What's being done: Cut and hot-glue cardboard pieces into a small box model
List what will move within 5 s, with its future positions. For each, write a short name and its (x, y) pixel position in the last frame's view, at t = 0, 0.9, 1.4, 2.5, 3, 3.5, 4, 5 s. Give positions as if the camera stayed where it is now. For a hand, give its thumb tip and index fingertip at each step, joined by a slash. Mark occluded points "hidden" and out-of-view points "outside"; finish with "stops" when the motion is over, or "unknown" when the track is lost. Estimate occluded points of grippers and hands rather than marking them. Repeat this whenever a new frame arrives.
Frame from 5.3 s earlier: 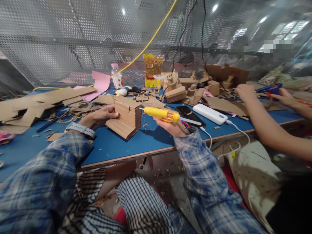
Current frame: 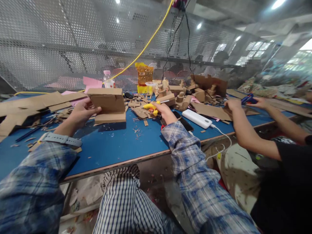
small cardboard box model: (108, 105) (110, 106) hidden (107, 106) (109, 105) (119, 107) (120, 110) (113, 101)
yellow hot glue gun: (153, 108) (153, 109) (154, 110) (151, 110) (151, 109) (156, 115) stops
right hand: (150, 102)/(150, 106) (155, 102)/(149, 99) (156, 118)/(158, 114) (153, 111)/(152, 112) (152, 107)/(150, 108) (138, 113)/(129, 104) (139, 116)/(135, 107) (141, 107)/(139, 109)

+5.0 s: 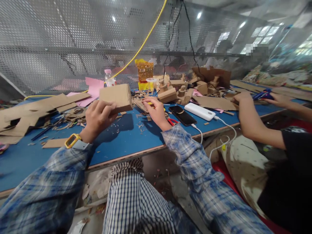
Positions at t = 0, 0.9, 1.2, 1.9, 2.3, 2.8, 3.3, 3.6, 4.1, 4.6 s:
left hand: (116, 112)/(115, 109) (119, 117)/(125, 116) (119, 117)/(125, 116) (119, 117)/(125, 116) (116, 116)/(124, 115) (116, 116)/(125, 114) (115, 117)/(124, 114) (116, 118)/(124, 115) (115, 116)/(124, 114) (114, 115)/(124, 112)
right hand: (143, 103)/(141, 105) (141, 105)/(140, 102) (141, 105)/(140, 102) (140, 107)/(141, 106) (142, 88)/(142, 86) (134, 101)/(135, 104) (133, 102)/(135, 104) (133, 103)/(135, 105) (142, 93)/(146, 99) (137, 99)/(137, 101)

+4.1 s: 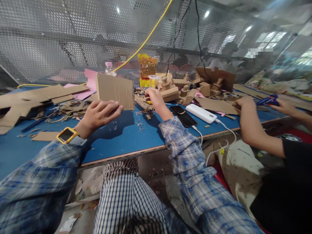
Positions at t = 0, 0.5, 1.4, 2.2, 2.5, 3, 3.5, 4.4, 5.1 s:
left hand: (114, 111)/(124, 110) (113, 111)/(124, 108) (112, 111)/(122, 107) (113, 109)/(121, 107) (113, 109)/(122, 107) (113, 110)/(121, 107) (113, 107)/(119, 105) (113, 110)/(123, 110) (114, 113)/(125, 111)
right hand: (144, 89)/(147, 95) (138, 95)/(138, 97) (143, 98)/(138, 95) (144, 94)/(142, 92) (141, 92)/(142, 92) (139, 93)/(141, 96) (144, 87)/(149, 96) (134, 97)/(134, 101) (145, 92)/(146, 96)

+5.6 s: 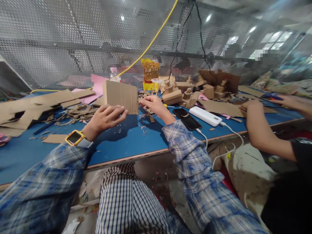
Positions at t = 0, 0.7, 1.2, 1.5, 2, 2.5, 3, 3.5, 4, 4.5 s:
right hand: (139, 101)/(140, 104) (147, 92)/(150, 100) (140, 101)/(142, 101) (143, 97)/(142, 100) (143, 94)/(144, 100) (142, 101)/(142, 98) (143, 104)/(145, 99) (138, 100)/(139, 104) (141, 105)/(138, 105) (144, 103)/(143, 93)

